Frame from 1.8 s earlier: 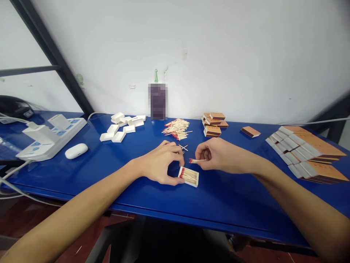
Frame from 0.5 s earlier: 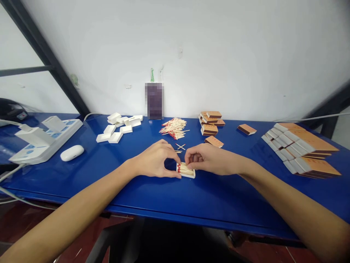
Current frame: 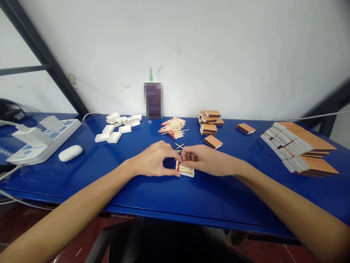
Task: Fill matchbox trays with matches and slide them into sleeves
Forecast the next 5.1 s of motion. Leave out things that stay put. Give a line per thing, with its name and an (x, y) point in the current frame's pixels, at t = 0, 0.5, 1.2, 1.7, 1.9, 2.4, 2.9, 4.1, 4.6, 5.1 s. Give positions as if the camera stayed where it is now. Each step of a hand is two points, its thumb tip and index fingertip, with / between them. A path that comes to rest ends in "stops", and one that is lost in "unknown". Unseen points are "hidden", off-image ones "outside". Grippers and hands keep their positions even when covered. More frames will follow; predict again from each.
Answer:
white matchbox tray: (185, 170) (185, 170) (183, 168) (183, 168) (182, 164) (180, 162) (178, 160) hidden hidden hidden
orange matchbox sleeve: (213, 142) (213, 142) (211, 143) (211, 144) (200, 160) (196, 162) (187, 160) hidden hidden hidden
left hand: (181, 178)/(181, 165) (181, 178)/(182, 170) (180, 177)/(182, 167) (178, 175)/(184, 162) (177, 172)/(182, 156) (177, 171)/(177, 160) (183, 162)/(181, 154) (173, 145)/(177, 143) (168, 139)/(169, 141) (142, 128)/(141, 128)
right hand: (184, 164)/(186, 166) (184, 168)/(186, 167) (192, 153)/(190, 153) (212, 150)/(203, 140) (197, 157)/(195, 149) (198, 170)/(196, 160) (188, 168)/(186, 157) unknown

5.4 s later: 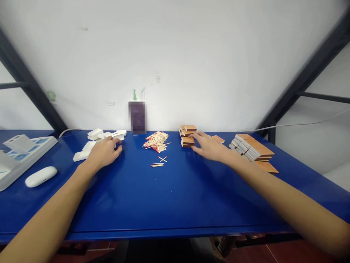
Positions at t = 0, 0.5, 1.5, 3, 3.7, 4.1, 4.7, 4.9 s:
white matchbox tray: hidden hidden (154, 185) (151, 195) (163, 197) stops
orange matchbox sleeve: (188, 140) (186, 145) (183, 151) stops
red-tipped match: (163, 159) (163, 159) hidden hidden (163, 158) (165, 162) (162, 167) (162, 167)
left hand: (122, 145)/(121, 144) (122, 147)/(124, 143) (156, 180)/(166, 181) (144, 189)/(146, 179) (159, 195)/(156, 194) (151, 160)/(157, 158) (152, 164)/(161, 161) (153, 164)/(159, 165)
right hand: (193, 146)/(190, 139) (187, 151)/(186, 144) (164, 163)/(162, 166) (167, 155)/(159, 152) (169, 158)/(164, 159) (171, 161)/(166, 164) (166, 166)/(161, 170) (167, 165)/(161, 167)

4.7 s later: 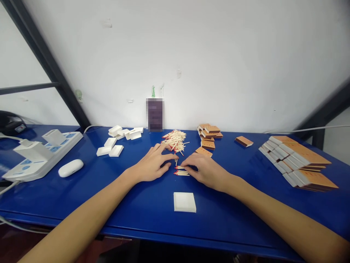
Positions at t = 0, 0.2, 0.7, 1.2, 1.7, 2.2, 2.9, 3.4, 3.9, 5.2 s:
red-tipped match: (176, 161) (175, 159) (175, 162) (171, 157) (171, 157) (174, 160) (170, 153) hidden hidden hidden
left hand: (170, 163)/(179, 161) (172, 164)/(178, 165) (175, 161)/(174, 163) (165, 143)/(167, 149) (166, 153)/(165, 157) (172, 162)/(175, 162) (165, 156)/(169, 157) (163, 154)/(170, 154) (171, 157)/(176, 155) (171, 162)/(172, 159)
right hand: (186, 167)/(180, 170) (187, 165)/(180, 166) (187, 166)/(180, 168) (184, 172)/(177, 164) (182, 174)/(180, 173) (189, 158)/(181, 157) (185, 154)/(184, 155) (185, 163)/(182, 165) (187, 158)/(182, 156) (187, 158)/(187, 161)

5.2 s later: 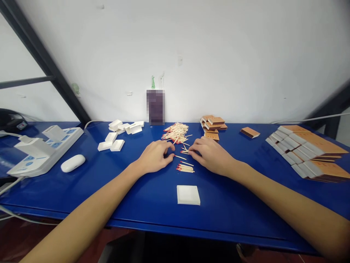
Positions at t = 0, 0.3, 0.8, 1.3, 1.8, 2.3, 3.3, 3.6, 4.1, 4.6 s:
left hand: (173, 155)/(174, 153) (174, 156)/(174, 156) (177, 157)/(178, 153) (179, 158)/(180, 158) (179, 163)/(181, 163) (172, 153)/(176, 152) (173, 154)/(178, 145) (173, 154)/(177, 146) stops
right hand: (189, 151)/(190, 154) (189, 152)/(188, 156) (187, 152)/(185, 154) (188, 152)/(185, 154) (187, 144)/(187, 143) (187, 145)/(184, 145) (187, 149)/(185, 151) (187, 149)/(184, 151) (186, 151)/(185, 153) (186, 153)/(183, 155)

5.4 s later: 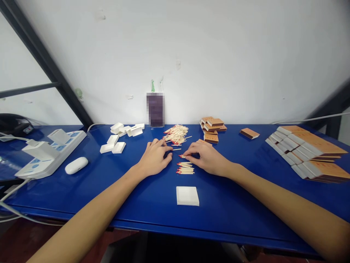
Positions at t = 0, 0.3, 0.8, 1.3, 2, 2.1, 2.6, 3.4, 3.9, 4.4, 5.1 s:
red-tipped match: (177, 149) (177, 154) (179, 156) (180, 154) (180, 154) (180, 154) hidden hidden hidden hidden hidden
left hand: (172, 153)/(173, 149) (172, 154)/(174, 150) (174, 156)/(173, 157) (175, 153)/(175, 146) (174, 153)/(174, 151) (174, 153)/(174, 152) (172, 152)/(171, 153) (174, 151)/(176, 151) (173, 153)/(174, 153) stops
right hand: (184, 157)/(182, 158) (186, 156)/(182, 159) (185, 157)/(184, 162) (187, 150)/(182, 151) (186, 144)/(184, 144) (186, 144)/(184, 144) (185, 148)/(184, 149) (189, 148)/(182, 149) (187, 151)/(182, 151) stops

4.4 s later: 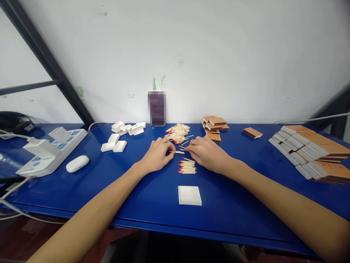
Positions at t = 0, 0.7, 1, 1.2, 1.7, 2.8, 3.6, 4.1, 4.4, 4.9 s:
left hand: (174, 152)/(174, 153) (173, 151)/(173, 153) (172, 151)/(172, 153) (173, 152)/(174, 153) (178, 153)/(179, 155) (185, 160)/(187, 157) (175, 150)/(180, 145) (179, 152)/(181, 149) (177, 152)/(178, 152) (174, 148)/(174, 151)
right hand: (190, 151)/(186, 152) (189, 150)/(186, 153) (190, 150)/(186, 152) (191, 149)/(185, 151) (188, 150)/(183, 151) (190, 143)/(182, 142) (190, 144)/(184, 145) (188, 151)/(184, 152) (188, 152)/(182, 152) (190, 152)/(184, 154)

